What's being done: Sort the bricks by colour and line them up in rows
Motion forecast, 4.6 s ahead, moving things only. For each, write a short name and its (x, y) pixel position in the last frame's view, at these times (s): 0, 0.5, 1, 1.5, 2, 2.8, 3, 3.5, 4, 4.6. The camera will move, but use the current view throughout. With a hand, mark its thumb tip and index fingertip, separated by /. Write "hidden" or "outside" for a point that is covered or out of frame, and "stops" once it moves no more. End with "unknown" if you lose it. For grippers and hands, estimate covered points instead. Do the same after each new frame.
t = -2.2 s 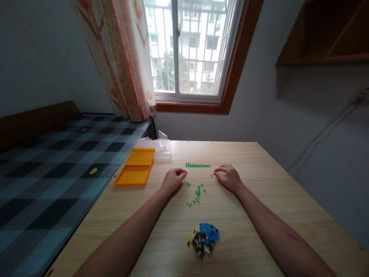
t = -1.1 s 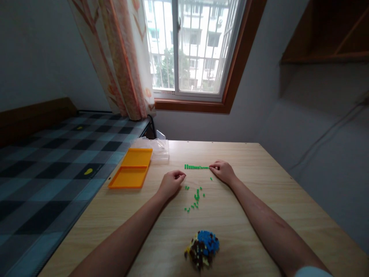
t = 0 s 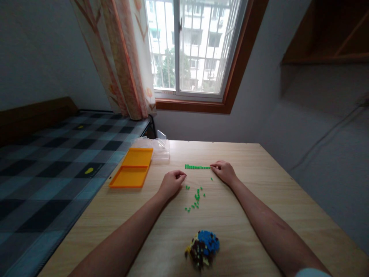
small green brick: (212, 179) (211, 180) (218, 171) (216, 165) (216, 165) (213, 167) stops
right hand: (212, 166)/(210, 167) (212, 179)/(212, 179) (219, 171)/(217, 172) (217, 165)/(217, 167) (218, 166)/(216, 164) (214, 167)/(212, 166) stops

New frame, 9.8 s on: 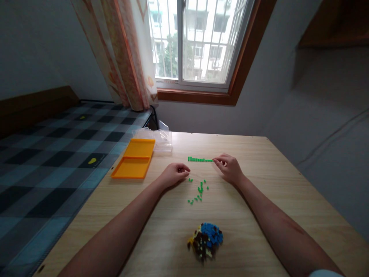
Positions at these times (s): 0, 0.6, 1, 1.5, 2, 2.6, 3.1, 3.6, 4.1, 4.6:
small green brick: (191, 181) (191, 179) (192, 180) (214, 163) (222, 165) (220, 163) (219, 162) (216, 160) stops
left hand: (189, 174)/(190, 174) (190, 179)/(191, 179) (189, 180)/(191, 180) (188, 181)/(188, 181) (187, 182)/(187, 182) (187, 178)/(189, 179) stops
right hand: (214, 160)/(212, 163) (192, 179)/(191, 178) (192, 179)/(191, 180) (215, 164)/(214, 165) (224, 166)/(222, 166) (222, 162)/(219, 162) (221, 163)/(218, 164) (218, 161)/(216, 162) stops

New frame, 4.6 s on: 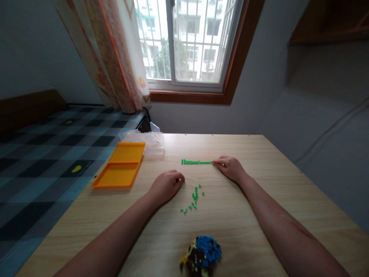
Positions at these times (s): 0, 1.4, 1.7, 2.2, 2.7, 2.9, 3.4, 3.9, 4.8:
small green brick: (184, 182) (189, 183) (213, 169) (215, 162) stops
left hand: (181, 181)/(183, 184) (180, 174)/(175, 176) (180, 174)/(175, 176) (181, 174)/(175, 177) (181, 175)/(175, 177) (181, 175)/(175, 177) (181, 175)/(175, 178) (183, 179)/(178, 181) (193, 191)/(197, 192)
right hand: (214, 163)/(212, 164) (192, 182)/(190, 186) (215, 171)/(213, 174) (217, 163)/(214, 163) (217, 163)/(214, 163) (217, 163)/(213, 163) (217, 163)/(213, 163) (215, 167)/(211, 168) (205, 184)/(201, 186)

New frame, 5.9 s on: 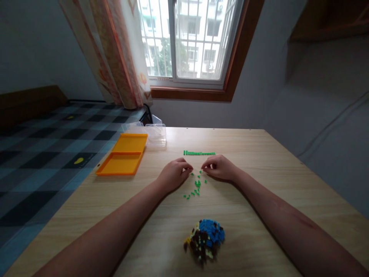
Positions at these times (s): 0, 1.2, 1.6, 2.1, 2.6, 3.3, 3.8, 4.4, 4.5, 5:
small green brick: (206, 182) (206, 182) (206, 182) (206, 182) (201, 172) (213, 169) (218, 163) (218, 156) (217, 157) (218, 154)
left hand: (191, 170)/(193, 172) (196, 178)/(187, 179) (194, 182)/(185, 181) (189, 164)/(179, 169) stops
right hand: (205, 170)/(202, 171) (202, 177)/(209, 177) (201, 185)/(210, 179) (203, 172)/(200, 171) (204, 172)/(201, 170) (216, 169)/(212, 170) (219, 163)/(218, 164) (219, 155)/(219, 156) stops

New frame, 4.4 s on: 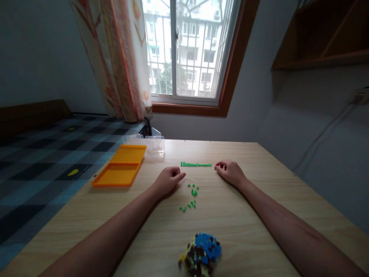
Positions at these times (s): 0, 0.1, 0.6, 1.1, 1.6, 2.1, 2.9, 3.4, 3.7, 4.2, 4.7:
left hand: (186, 174)/(176, 179) (186, 174)/(176, 179) (186, 174)/(176, 180) (187, 174)/(177, 180) (187, 175)/(178, 181) (187, 175)/(178, 181) (187, 175)/(178, 181) (187, 175)/(178, 181) (187, 179)/(179, 181) (187, 180)/(185, 181) (187, 180)/(185, 181)
right hand: (217, 167)/(216, 168) (215, 168)/(216, 170) (216, 166)/(214, 167) (215, 165)/(214, 166) (215, 165)/(213, 166) (214, 165)/(213, 166) (215, 165)/(214, 166) (214, 164)/(213, 165) (200, 184)/(194, 183) (204, 182)/(202, 183) (201, 183)/(200, 186)

